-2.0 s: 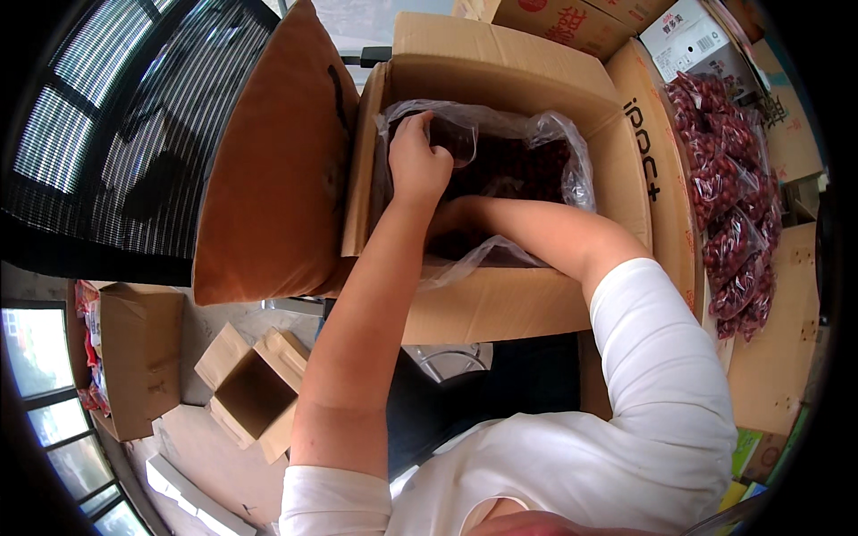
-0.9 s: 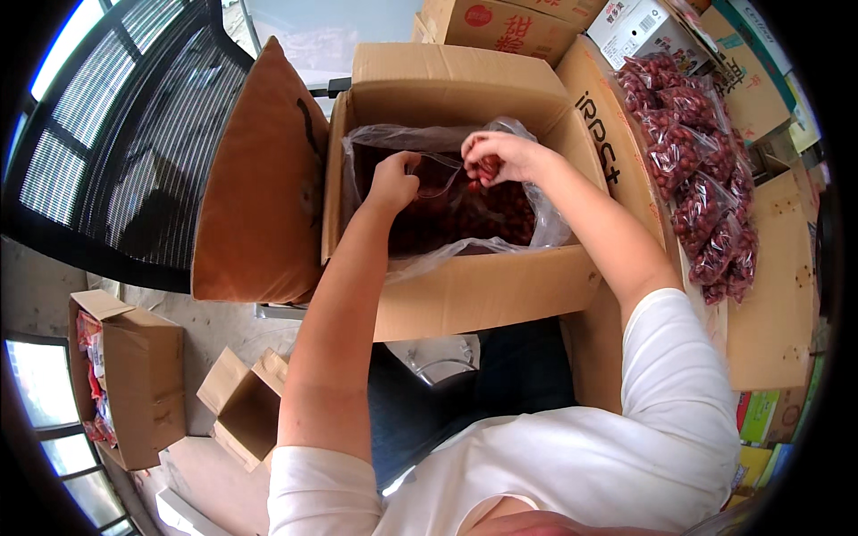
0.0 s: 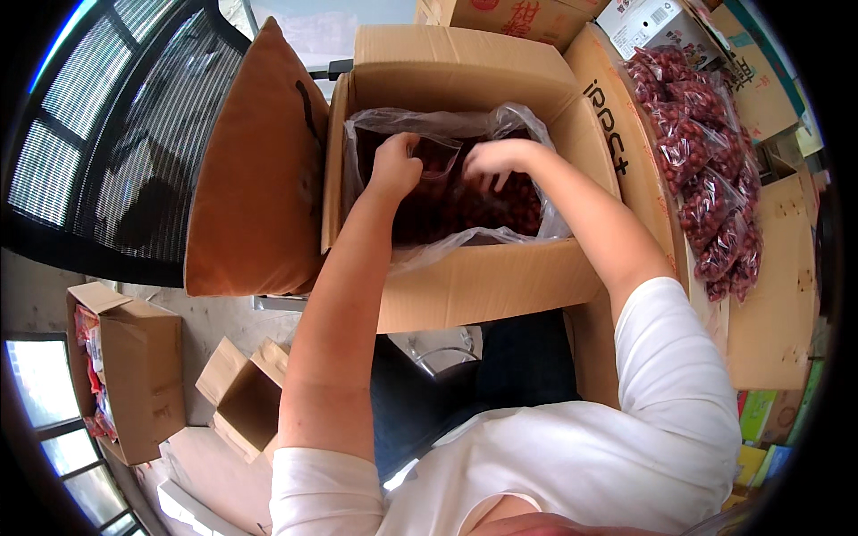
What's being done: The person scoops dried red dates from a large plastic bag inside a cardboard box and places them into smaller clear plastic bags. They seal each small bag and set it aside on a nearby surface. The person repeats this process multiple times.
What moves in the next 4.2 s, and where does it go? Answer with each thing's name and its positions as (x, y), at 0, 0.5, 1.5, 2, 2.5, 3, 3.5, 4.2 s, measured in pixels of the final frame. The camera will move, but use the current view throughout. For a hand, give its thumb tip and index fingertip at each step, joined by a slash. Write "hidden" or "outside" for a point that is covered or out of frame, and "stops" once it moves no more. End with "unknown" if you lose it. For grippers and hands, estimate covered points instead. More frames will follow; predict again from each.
small clear zip bag of red dates: (434, 169) (423, 145) (431, 163) (426, 163) (431, 176) (437, 174) (444, 181) (445, 177)
handful of dried red dates: hidden hidden (481, 169) (434, 152) hidden hidden hidden hidden
left hand: (404, 161)/(411, 137) (403, 143)/(403, 118) (407, 153)/(412, 126) (405, 158)/(412, 132) (406, 161)/(423, 139) (406, 162)/(410, 157) (443, 180)/(438, 162) (436, 162)/(429, 160)
right hand: (464, 180)/(463, 184) (420, 227)/(412, 206) (471, 177)/(467, 174) (461, 120)/(448, 124) (463, 163)/(460, 156) (466, 148)/(467, 148) (458, 159)/(457, 158) (455, 147)/(462, 145)

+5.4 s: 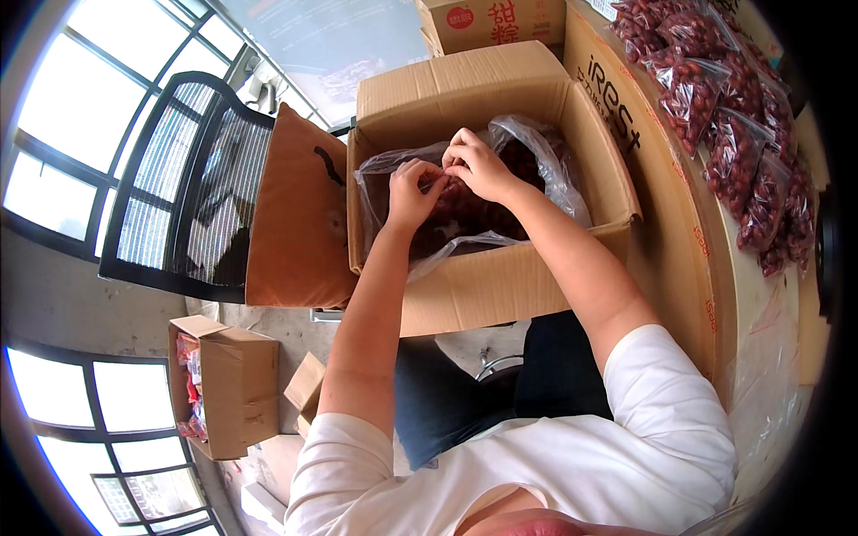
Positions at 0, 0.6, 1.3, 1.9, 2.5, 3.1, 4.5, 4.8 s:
right hand: (450, 171)/(452, 166) (449, 171)/(451, 165) (448, 171)/(450, 166) (449, 166)/(453, 162) (449, 166)/(453, 162) (451, 160)/(454, 158) stops

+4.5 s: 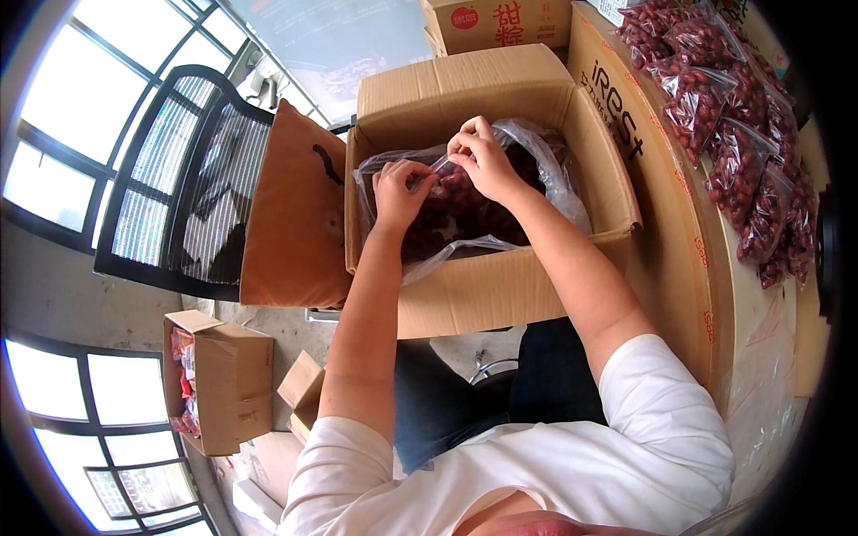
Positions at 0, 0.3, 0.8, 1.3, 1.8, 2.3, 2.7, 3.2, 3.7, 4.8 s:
left hand: (431, 178)/(425, 174) (430, 178)/(424, 175) (429, 179)/(424, 176) (429, 181)/(423, 178) (425, 181)/(422, 180) (422, 183)/(419, 182) (419, 189)/(418, 186) (415, 190)/(414, 189) (413, 193)/(413, 189) (409, 164)/(407, 167)
right hand: (452, 157)/(455, 155) (453, 155)/(458, 153) (453, 155)/(458, 153) (455, 155)/(460, 153) (457, 155)/(460, 153) (457, 155)/(460, 152) (458, 155)/(461, 152) (459, 154)/(462, 151) (461, 152)/(463, 149) (444, 188)/(442, 145)

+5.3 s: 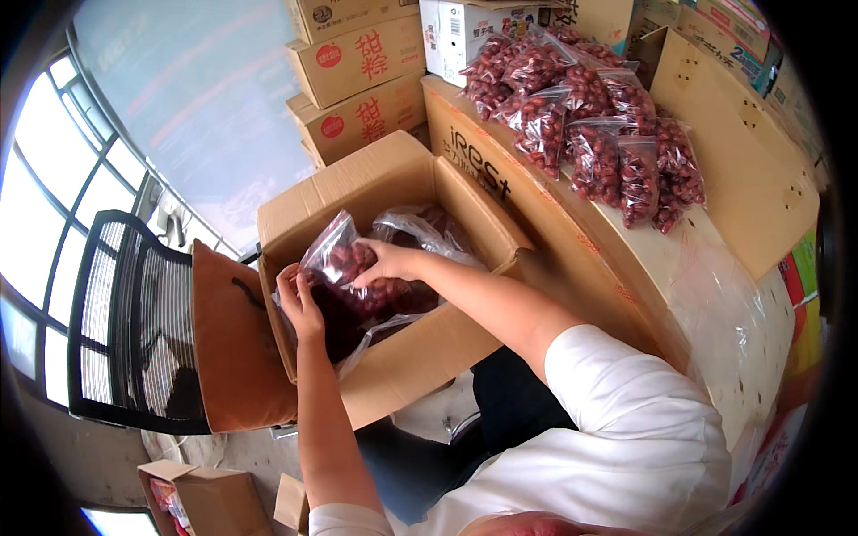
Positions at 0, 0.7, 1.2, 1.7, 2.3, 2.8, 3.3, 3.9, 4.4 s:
small clear zip bag of red dates: (345, 263) (597, 92) stops
small clear zip bag: hidden hidden (694, 291) (699, 304) (689, 252) (413, 227) (371, 273) (363, 287) (364, 293)
left hand: (302, 271)/(302, 264) (312, 272)/(316, 274) (309, 271)/(313, 273) (310, 269)/(315, 271) (312, 272)/(318, 275) (317, 270)/(318, 273) (313, 272)/(315, 274) (341, 280)/(331, 263) (353, 287)/(350, 275)
right hand: (360, 283)/(351, 255) (609, 94)/(637, 82) (680, 125)/(693, 109) (698, 280)/(689, 254) (690, 191)/(694, 187) (393, 164)/(397, 160) (371, 221)/(373, 219) (371, 261)/(364, 241) (371, 273)/(365, 254)

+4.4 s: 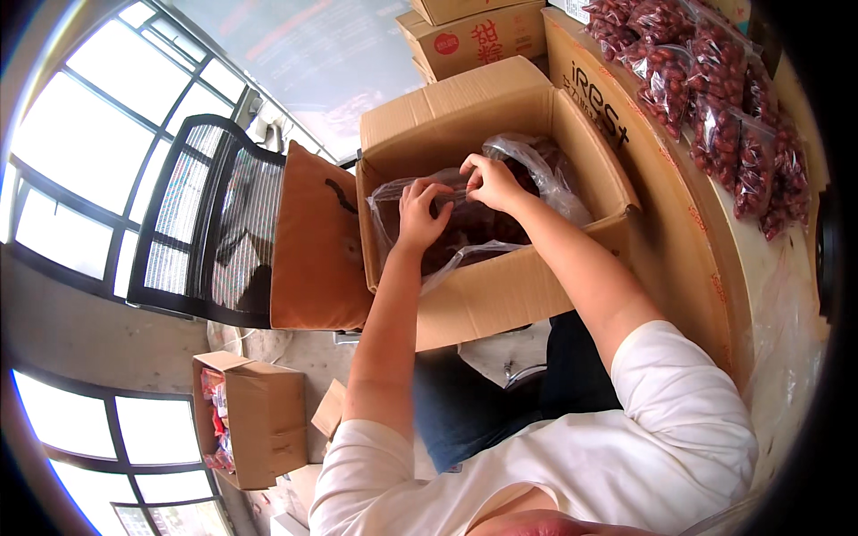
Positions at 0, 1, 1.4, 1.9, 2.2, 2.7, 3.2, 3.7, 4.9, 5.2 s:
small clear zip bag: (459, 214) (460, 216) (444, 203) (422, 187) (428, 185) (428, 185) (438, 192) stops
left hand: (448, 206)/(447, 193) (444, 202)/(440, 204) (414, 201)/(411, 192) (407, 198)/(396, 186) (410, 199)/(401, 186) (410, 198)/(400, 186) (416, 200)/(409, 187) stops
right hand: (470, 196)/(466, 175) (463, 184)/(466, 172) (489, 203)/(490, 197) (509, 226)/(498, 210) (543, 224)/(527, 204) (533, 177)/(524, 139) (532, 167)/(539, 138) (518, 183)/(530, 177) (485, 208)/(492, 198) (487, 232)/(484, 216)

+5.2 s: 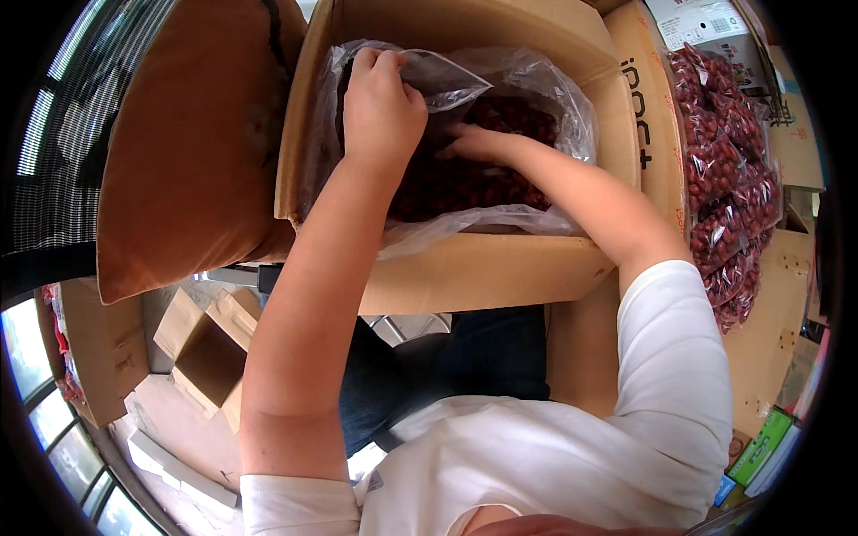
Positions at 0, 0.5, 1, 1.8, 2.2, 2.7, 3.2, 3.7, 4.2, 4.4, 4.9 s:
small clear zip bag: (444, 86) (450, 82) (449, 81) (442, 78) (444, 81) (443, 99) (435, 105) (445, 117) (442, 116) (427, 82) (424, 71)
handful of dried red dates: hidden hidden hidden hidden hidden hidden (494, 126) (463, 98) hidden hidden hidden
left hand: (401, 82)/(400, 60) (401, 83)/(402, 62) (402, 83)/(401, 60) (397, 83)/(396, 55) (397, 85)/(399, 56) (405, 101)/(410, 68) (408, 112)/(412, 78) (427, 116)/(428, 82) (412, 100)/(413, 74) (398, 78)/(394, 47) (395, 73)/(389, 41)
right hand: (440, 157)/(438, 132) (445, 181)/(454, 150) (408, 180)/(410, 157) (359, 173)/(343, 159) (370, 169)/(349, 168) (367, 187)/(344, 183) (474, 121)/(467, 112) (449, 76)/(441, 78) (476, 71)/(466, 80) (447, 156)/(444, 158) (360, 164)/(357, 142)

